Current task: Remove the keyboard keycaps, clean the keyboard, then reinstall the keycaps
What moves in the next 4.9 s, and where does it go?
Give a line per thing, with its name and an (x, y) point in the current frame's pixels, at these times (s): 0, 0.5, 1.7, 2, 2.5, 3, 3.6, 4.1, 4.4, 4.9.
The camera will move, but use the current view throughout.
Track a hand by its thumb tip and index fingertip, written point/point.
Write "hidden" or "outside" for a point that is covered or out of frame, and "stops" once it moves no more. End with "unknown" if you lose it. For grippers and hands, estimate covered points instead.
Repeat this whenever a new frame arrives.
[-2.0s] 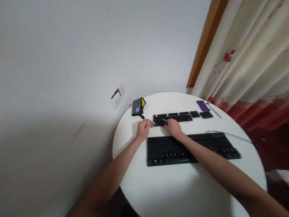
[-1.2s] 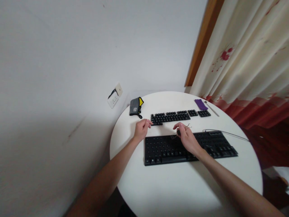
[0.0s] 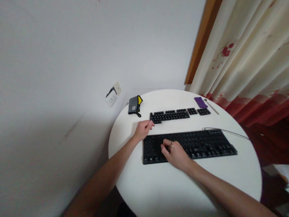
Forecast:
wire keycap puller: (169, 148) (173, 142) (182, 133) (183, 133) (183, 133) (179, 135) (178, 127) (166, 120) stops
black keycap: hidden (164, 148) (172, 131) (171, 132) (170, 130) (171, 131) (173, 127) (164, 124) stops
left hand: (152, 121)/(154, 128) (152, 122)/(154, 129) (172, 134)/(173, 131) (172, 134)/(173, 131) (170, 131)/(171, 129) (172, 135)/(172, 130) (149, 115)/(154, 117) stops
right hand: (161, 146)/(165, 153) (166, 137)/(168, 145) (176, 128)/(171, 130) (176, 128)/(172, 132) (179, 128)/(172, 129) (172, 135)/(170, 132) (174, 128)/(173, 127) (166, 125)/(167, 125) (166, 126)/(168, 126) (165, 123)/(166, 124)

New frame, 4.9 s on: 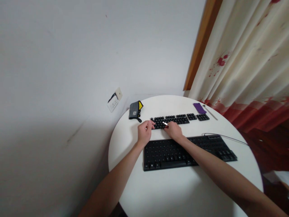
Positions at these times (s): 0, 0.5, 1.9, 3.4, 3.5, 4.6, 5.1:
wire keycap puller: (166, 124) (166, 124) (177, 149) (182, 140) stops
left hand: (151, 121)/(155, 125) (152, 121)/(155, 125) (166, 133)/(168, 135) (170, 140)/(172, 135) stops
right hand: (166, 128)/(166, 129) (165, 128)/(166, 129) (168, 148)/(173, 155) (177, 136)/(176, 139) (177, 136)/(175, 138) (176, 136)/(171, 136) (176, 136)/(171, 136)

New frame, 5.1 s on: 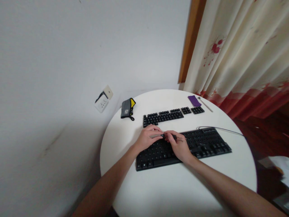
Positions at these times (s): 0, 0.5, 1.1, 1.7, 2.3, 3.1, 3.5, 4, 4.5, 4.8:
wire keycap puller: (174, 137) (174, 137) (175, 137) (175, 137) (177, 135) (172, 139) (173, 136) (163, 122) stops
black keycap: (163, 136) (163, 135) (163, 136) (163, 136) (162, 134) (163, 135) (164, 134) (160, 125) stops
left hand: (162, 137)/(164, 134) (162, 137)/(165, 134) (163, 138)/(165, 134) (163, 137)/(164, 134) (161, 136)/(162, 133) (163, 138)/(164, 134) (161, 135)/(160, 131) (148, 122)/(150, 126) stops
right hand: (168, 134)/(163, 134) (168, 134)/(164, 134) (168, 134)/(164, 135) (169, 133)/(165, 135) (171, 131)/(166, 133) (166, 139)/(162, 135) (167, 136)/(165, 135) (163, 126)/(164, 127) stops

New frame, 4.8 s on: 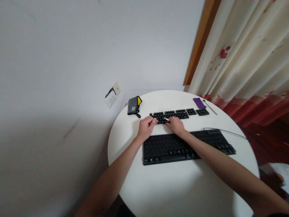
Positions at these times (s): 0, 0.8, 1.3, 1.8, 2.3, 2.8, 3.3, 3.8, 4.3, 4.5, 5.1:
wire keycap puller: (167, 120) (181, 125) (178, 143) (173, 150) (178, 141) (184, 135) (184, 134) (184, 133) (179, 135) (180, 135) (174, 122)
black keycap: hidden hidden hidden hidden hidden (173, 135) (173, 133) (171, 133) (171, 133) (172, 133) (172, 124)
left hand: (156, 119)/(158, 123) (159, 121)/(160, 125) (164, 125)/(164, 130) (165, 126)/(165, 131) (165, 126)/(165, 132) (173, 141)/(173, 133) (172, 135)/(173, 133) (171, 135)/(171, 132) (172, 137)/(172, 132) (171, 136)/(171, 132) (158, 121)/(161, 125)
right hand: (167, 123)/(168, 124) (183, 116)/(176, 121) (172, 139)/(176, 146) (168, 148)/(172, 153) (173, 142)/(173, 145) (179, 129)/(179, 136) (179, 128)/(173, 132) (181, 129)/(175, 130) (174, 136)/(172, 134) (173, 135)/(173, 134) (173, 125)/(174, 125)

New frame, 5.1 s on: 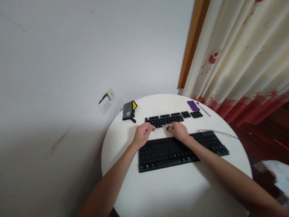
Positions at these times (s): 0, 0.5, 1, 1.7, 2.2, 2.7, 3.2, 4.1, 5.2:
wire keycap puller: (170, 126) (166, 123) (165, 123) (179, 121) (170, 124) (169, 124) (180, 139) (176, 149) (184, 143)
left hand: (153, 126)/(156, 130) (153, 126)/(156, 131) (153, 126)/(156, 131) (153, 126)/(156, 131) (153, 126)/(156, 131) (153, 126)/(156, 131) (142, 120)/(148, 125) (144, 119)/(148, 125) (171, 145)/(173, 139)
right hand: (169, 129)/(169, 129) (167, 128)/(168, 128) (165, 127)/(167, 128) (176, 118)/(173, 123) (168, 127)/(169, 133) (167, 125)/(167, 131) (178, 132)/(174, 137) (170, 148)/(172, 154) (177, 139)/(176, 144)

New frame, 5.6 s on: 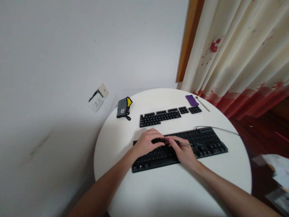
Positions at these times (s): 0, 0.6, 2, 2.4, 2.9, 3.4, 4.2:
wire keycap puller: (177, 142) (179, 141) (177, 147) (176, 147) (174, 147) (168, 120) (163, 118)
black keycap: (164, 140) (165, 141) (165, 141) (165, 144) (165, 145) (165, 123) (162, 122)
left hand: (165, 143)/(166, 139) (164, 143)/(167, 139) (165, 144)/(165, 139) (166, 148)/(166, 143) (165, 149)/(165, 142) (145, 128)/(151, 132) (146, 127)/(150, 133)
right hand: (169, 140)/(164, 138) (171, 137)/(167, 138) (168, 146)/(165, 141) (168, 147)/(165, 144) (165, 148)/(165, 146) (167, 125)/(168, 125) (164, 124)/(165, 124)

